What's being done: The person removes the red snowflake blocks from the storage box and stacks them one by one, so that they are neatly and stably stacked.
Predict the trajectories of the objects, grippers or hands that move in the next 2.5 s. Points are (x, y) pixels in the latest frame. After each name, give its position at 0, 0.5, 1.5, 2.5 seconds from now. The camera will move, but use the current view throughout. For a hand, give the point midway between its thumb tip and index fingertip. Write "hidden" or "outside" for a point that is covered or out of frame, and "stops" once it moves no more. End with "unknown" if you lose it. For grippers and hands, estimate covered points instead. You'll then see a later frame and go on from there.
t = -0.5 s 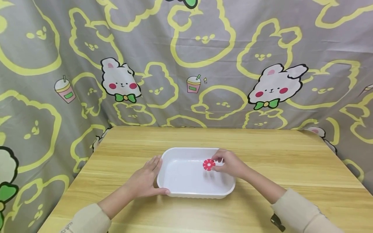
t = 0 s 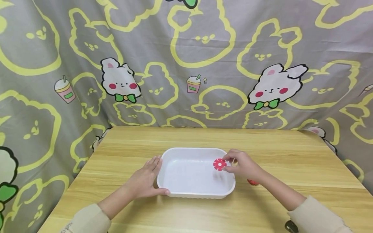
red snowflake block: (220, 164) (233, 168) (254, 175) (253, 176)
right hand: (224, 167) (238, 171) (259, 179) (259, 181)

